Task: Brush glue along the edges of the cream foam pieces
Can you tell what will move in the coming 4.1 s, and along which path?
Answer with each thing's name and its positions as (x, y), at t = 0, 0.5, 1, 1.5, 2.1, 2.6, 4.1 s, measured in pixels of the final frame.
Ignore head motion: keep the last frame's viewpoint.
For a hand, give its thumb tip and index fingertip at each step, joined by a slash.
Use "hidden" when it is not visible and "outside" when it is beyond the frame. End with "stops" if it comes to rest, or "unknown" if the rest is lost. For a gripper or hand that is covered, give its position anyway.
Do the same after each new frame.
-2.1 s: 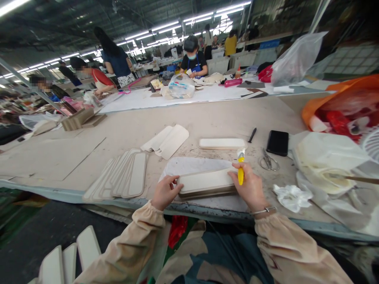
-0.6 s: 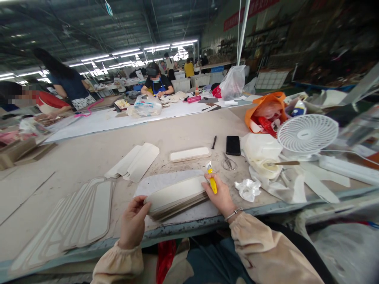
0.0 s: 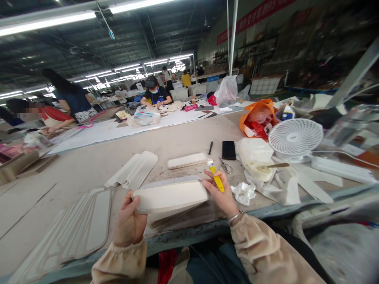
yellow-handled glue brush: (217, 177) (212, 179) (204, 182) (205, 181) (223, 174) (226, 171) (227, 172)
cream foam piece with beige backing: (171, 196) (168, 192) (171, 184) (151, 164) (178, 178) (189, 183) (191, 191)
left hand: (140, 196)/(135, 194) (146, 188)/(143, 186) (149, 179)/(146, 176) (129, 162)/(127, 157) (146, 177)/(144, 166) (157, 185)/(166, 181) (168, 204)/(171, 197)
right hand: (205, 183)/(214, 178) (201, 188)/(210, 181) (196, 193)/(199, 183) (198, 186)/(202, 181) (211, 175)/(220, 174) (215, 175)/(225, 171) (216, 174)/(226, 171)

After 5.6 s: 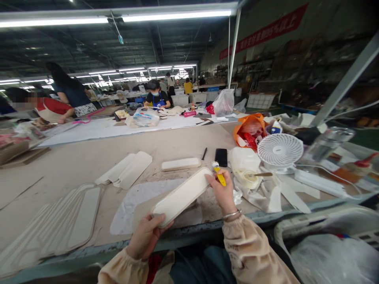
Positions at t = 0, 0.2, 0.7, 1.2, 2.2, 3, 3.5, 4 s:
yellow-handled glue brush: (220, 175) (222, 175) (220, 175) (217, 175) (214, 177) (211, 180) (210, 179) (207, 181)
cream foam piece with beige backing: (181, 197) (187, 192) (188, 195) (188, 212) (189, 219) (187, 223) (95, 208) hidden
left hand: (168, 213)/(166, 201) (167, 213)/(167, 201) (166, 214)/(169, 206) (174, 222)/(183, 221) (188, 221)/(190, 222) (181, 226)/(183, 220) (90, 209)/(93, 205) unknown
right hand: (209, 175)/(219, 174) (209, 176)/(220, 175) (208, 176)/(219, 174) (206, 177)/(216, 175) (203, 180)/(212, 176) (199, 182)/(209, 178) (200, 181)/(210, 177) (200, 180)/(204, 180)

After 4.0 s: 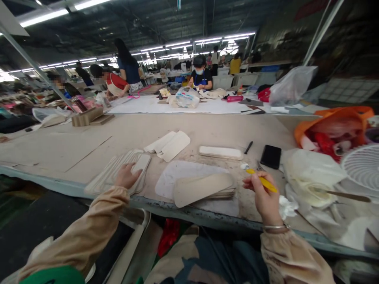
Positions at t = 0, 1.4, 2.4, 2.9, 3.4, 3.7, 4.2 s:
yellow-handled glue brush: (261, 179) (193, 181) (212, 180) (222, 182) (238, 182) (204, 190) (225, 185)
beige rounded backing board: (203, 188) (197, 181) stops
right hand: (253, 176)/(254, 177) (189, 177)/(190, 181) (207, 177)/(207, 180) (217, 178)/(218, 182) (229, 179)/(229, 180) (202, 194)/(202, 194) (220, 181)/(220, 184)

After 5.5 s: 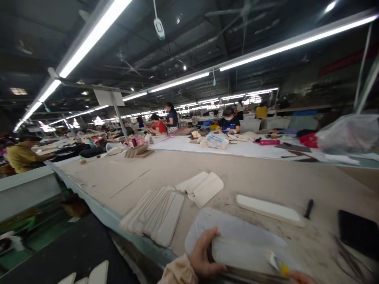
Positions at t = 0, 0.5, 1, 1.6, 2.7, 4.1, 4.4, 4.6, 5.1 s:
yellow-handled glue brush: hidden outside outside outside (344, 283) (317, 267) (319, 268) (317, 268) (320, 263)
cream foam piece: (208, 190) (208, 190) (208, 190) (208, 190) (210, 197) (255, 243) (254, 244) (255, 245) (250, 247)
beige rounded backing board: (249, 255) (253, 251) (259, 247) (257, 254) stops
left hand: (221, 273)/(213, 227) (223, 261)/(217, 226) (232, 248)/(232, 212) (223, 252)/(223, 220) (196, 193)/(196, 194) (211, 226)/(211, 230) (218, 240)/(214, 229) stops

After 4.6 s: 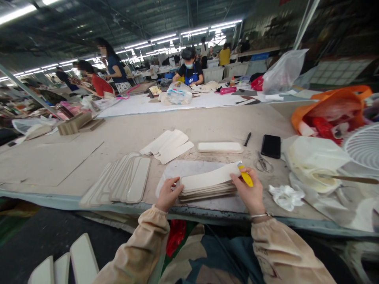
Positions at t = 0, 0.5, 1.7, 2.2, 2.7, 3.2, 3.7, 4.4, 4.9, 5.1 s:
cream foam piece: (210, 177) (209, 179) (211, 179) (210, 179) (210, 179) (210, 179) (212, 180) (214, 182) (217, 167) (220, 166)
beige rounded backing board: (208, 185) (208, 185) (208, 185) (208, 185) (208, 185) (209, 182) (210, 183) (212, 184) (215, 168) (218, 167)
left hand: (182, 185)/(180, 179) (183, 185)/(180, 179) (183, 185)/(180, 178) (183, 185)/(180, 178) (182, 185)/(179, 179) (182, 185)/(180, 177) (181, 184)/(181, 175) (194, 182)/(191, 181) (197, 166)/(196, 162) (202, 166)/(200, 160)
right hand: (233, 175)/(240, 172) (237, 175)/(241, 170) (236, 176)/(237, 171) (235, 176)/(237, 171) (235, 176)/(236, 171) (234, 177)/(236, 173) (235, 178)/(235, 173) (234, 178)/(235, 172) (227, 181)/(235, 174) (231, 178)/(238, 174)

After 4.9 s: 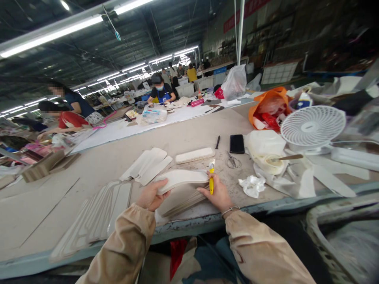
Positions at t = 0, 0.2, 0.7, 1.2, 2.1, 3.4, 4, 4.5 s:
yellow-handled glue brush: (211, 178) (214, 178) (217, 176) (232, 172) (233, 175) stops
cream foam piece: (182, 177) (184, 175) (172, 164) (207, 194) (214, 200) (214, 203) (214, 206) (214, 207)
beige rounded backing board: (182, 178) (184, 177) (172, 165) (206, 194) (214, 199) (214, 203) (213, 206) (213, 207)
left hand: (168, 180)/(167, 177) (171, 179)/(170, 174) (157, 171)/(155, 158) (200, 210)/(195, 200) (210, 224)/(211, 221) (220, 238)/(216, 226) (222, 238)/(218, 232) (223, 241)/(220, 231)
right hand: (202, 186)/(208, 178) (206, 182)/(211, 177) (209, 176)/(214, 174) (224, 168)/(233, 169) (224, 171)/(233, 171) (221, 173)/(230, 172) stops

